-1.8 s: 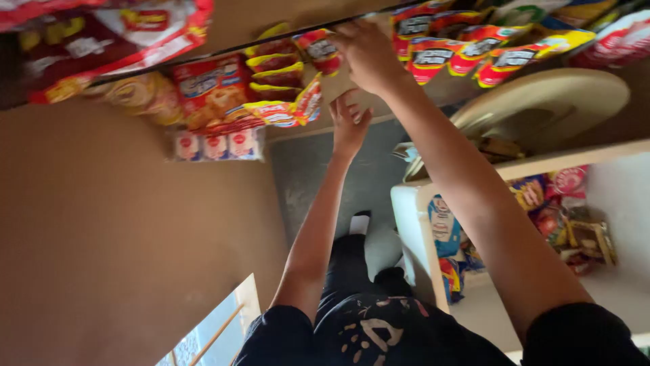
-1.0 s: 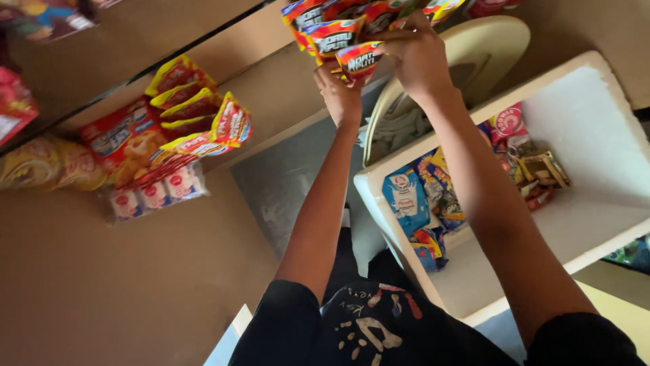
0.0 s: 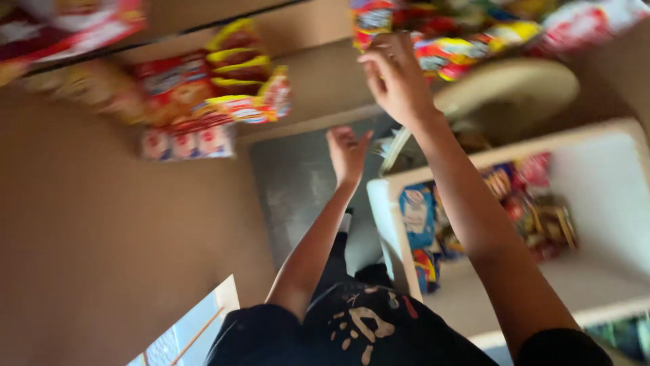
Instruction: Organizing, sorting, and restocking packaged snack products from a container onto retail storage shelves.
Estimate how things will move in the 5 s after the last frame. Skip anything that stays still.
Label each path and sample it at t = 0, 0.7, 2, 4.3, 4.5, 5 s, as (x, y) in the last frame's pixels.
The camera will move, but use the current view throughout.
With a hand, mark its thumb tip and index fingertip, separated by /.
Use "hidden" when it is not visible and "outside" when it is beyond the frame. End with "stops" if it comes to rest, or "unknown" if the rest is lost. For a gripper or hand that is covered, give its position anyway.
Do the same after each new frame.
bunch of Papa ketchup pouches: (247, 76) (242, 100) (321, 59) (329, 58) stops
left hand: (370, 134)/(348, 131) (292, 120)/(239, 125) (347, 99)/(303, 80) (345, 101)/(313, 83) (348, 95)/(322, 83) (344, 101)/(325, 90)
right hand: (370, 62)/(365, 54) (253, 110)/(233, 62) (331, 73)/(321, 30) (362, 16)/(367, 11) (360, 22)/(357, 12) (360, 21)/(362, 15)

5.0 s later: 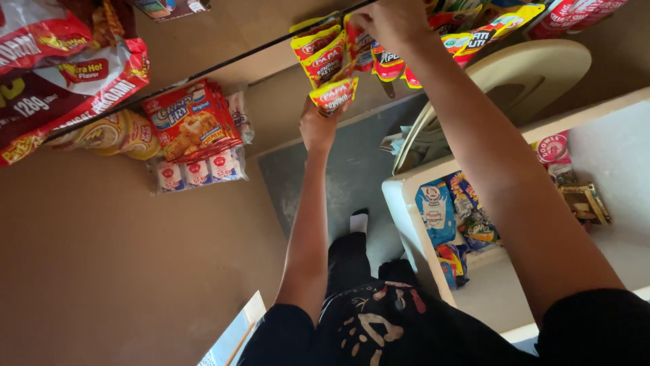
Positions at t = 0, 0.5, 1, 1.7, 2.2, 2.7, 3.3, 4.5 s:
bunch of Papa ketchup pouches: (328, 63) (331, 65) (348, 62) stops
small red and black sachet: hidden hidden (558, 188) (558, 188) (558, 188) (558, 188) (582, 222) (528, 236)
left hand: (347, 103)/(326, 94) (360, 97)/(315, 86) (360, 107)/(305, 100) (505, 230)/(508, 210) (531, 250)/(522, 228) (584, 253)/(578, 232) (614, 259)/(600, 247) (567, 266)/(559, 255)

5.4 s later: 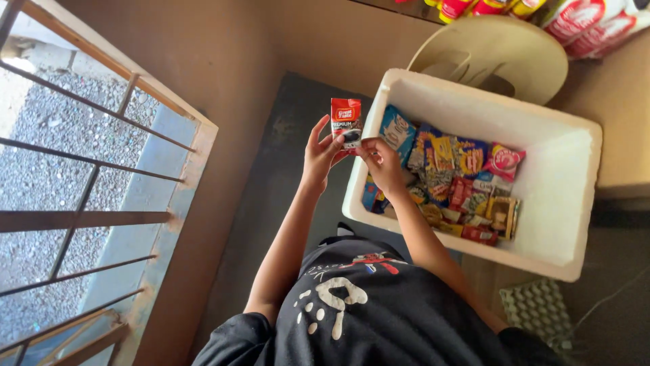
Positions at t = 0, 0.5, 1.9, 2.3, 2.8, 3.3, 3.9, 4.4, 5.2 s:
small red and black sachet: (346, 123) (324, 64) outside stops
small red and black sachet: (460, 193) (460, 193) (460, 193) (460, 193) (460, 193) (460, 193) (466, 199) (467, 171) (342, 104)
left hand: (341, 138)/(329, 118) (315, 84)/(308, 63) (308, 15)/outside (345, 58)/(356, 25) (415, 146)/(424, 134) (435, 191)/(439, 175) (459, 198)/(454, 184) (451, 154)/(451, 154) (335, 81)/(339, 90)
right hand: (358, 151)/(359, 150) (341, 83)/(342, 85) outside (354, 55)/(352, 26) (417, 145)/(424, 131) (470, 197)/(465, 188) (449, 206)/(475, 199) (485, 177)/(472, 164) (357, 122)/(363, 120)

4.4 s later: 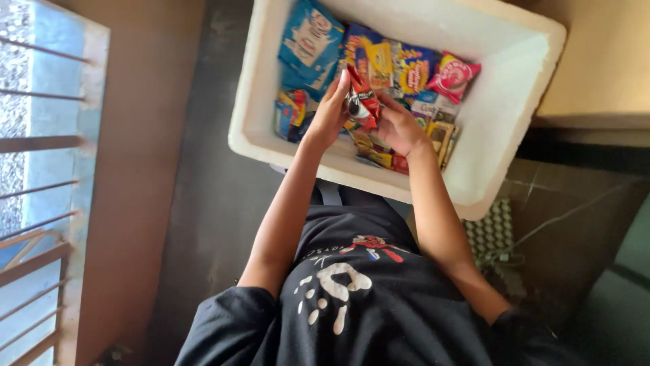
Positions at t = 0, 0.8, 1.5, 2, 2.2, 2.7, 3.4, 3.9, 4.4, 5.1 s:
small red and black sachet: (362, 100) (169, 13) outside outside outside outside hidden hidden hidden hidden
left hand: (343, 77)/(353, 74) outside outside outside outside outside outside (286, 28)/(300, 21) (312, 45)/(321, 40) (335, 138)/(368, 113)
right hand: (381, 108)/(371, 89) (182, 42)/(190, 37) outside outside outside outside outside (278, 42)/(298, 12) (332, 92)/(335, 86) (390, 143)/(393, 115)

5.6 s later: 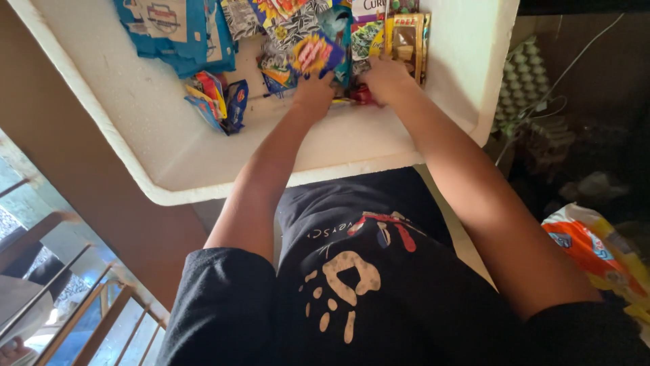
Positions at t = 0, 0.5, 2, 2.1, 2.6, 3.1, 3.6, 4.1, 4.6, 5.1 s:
dark red snack packet: (365, 95) (367, 85) (362, 196) stops
blue Nestea sachet: (329, 95) (324, 88) (376, 36) (370, 35) (348, 63) (342, 75) (320, 79) (346, 93) (364, 64) (324, 12)
left hand: (325, 100)/(330, 93) (316, 91)/(311, 74) (335, 76)/(334, 54) (338, 75)/(336, 58) (334, 84)/(335, 73) (336, 84)/(332, 71) (306, 49)/(314, 47) (338, 77)/(345, 65) (360, 72)/(360, 54) (301, 16)/(304, 19)
right hand: (378, 95)/(362, 82) (373, 79)/(365, 65) (352, 67)/(354, 39) (355, 58)/(355, 40) (360, 57)/(355, 50) (358, 40)/(348, 51) (340, 91)/(338, 61) (354, 62)/(366, 66) (390, 22)/(401, 35) outside

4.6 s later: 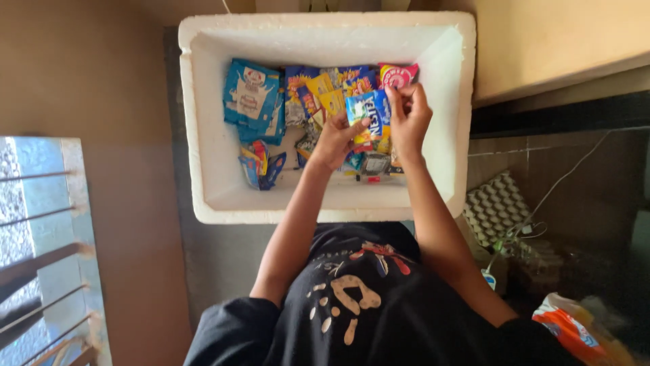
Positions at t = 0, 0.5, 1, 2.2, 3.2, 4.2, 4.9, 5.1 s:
blue Nestea sachet: (369, 115) (345, 81) outside hidden hidden hidden hidden hidden
yellow snack packet: hidden hidden hidden hidden (353, 95) (353, 95) (367, 82) (356, 95)
left hand: (366, 121)/(367, 112) (330, 83)/(332, 86) outside unknown
right hand: (387, 90)/(395, 99) (372, 64)/(376, 66) outside unknown

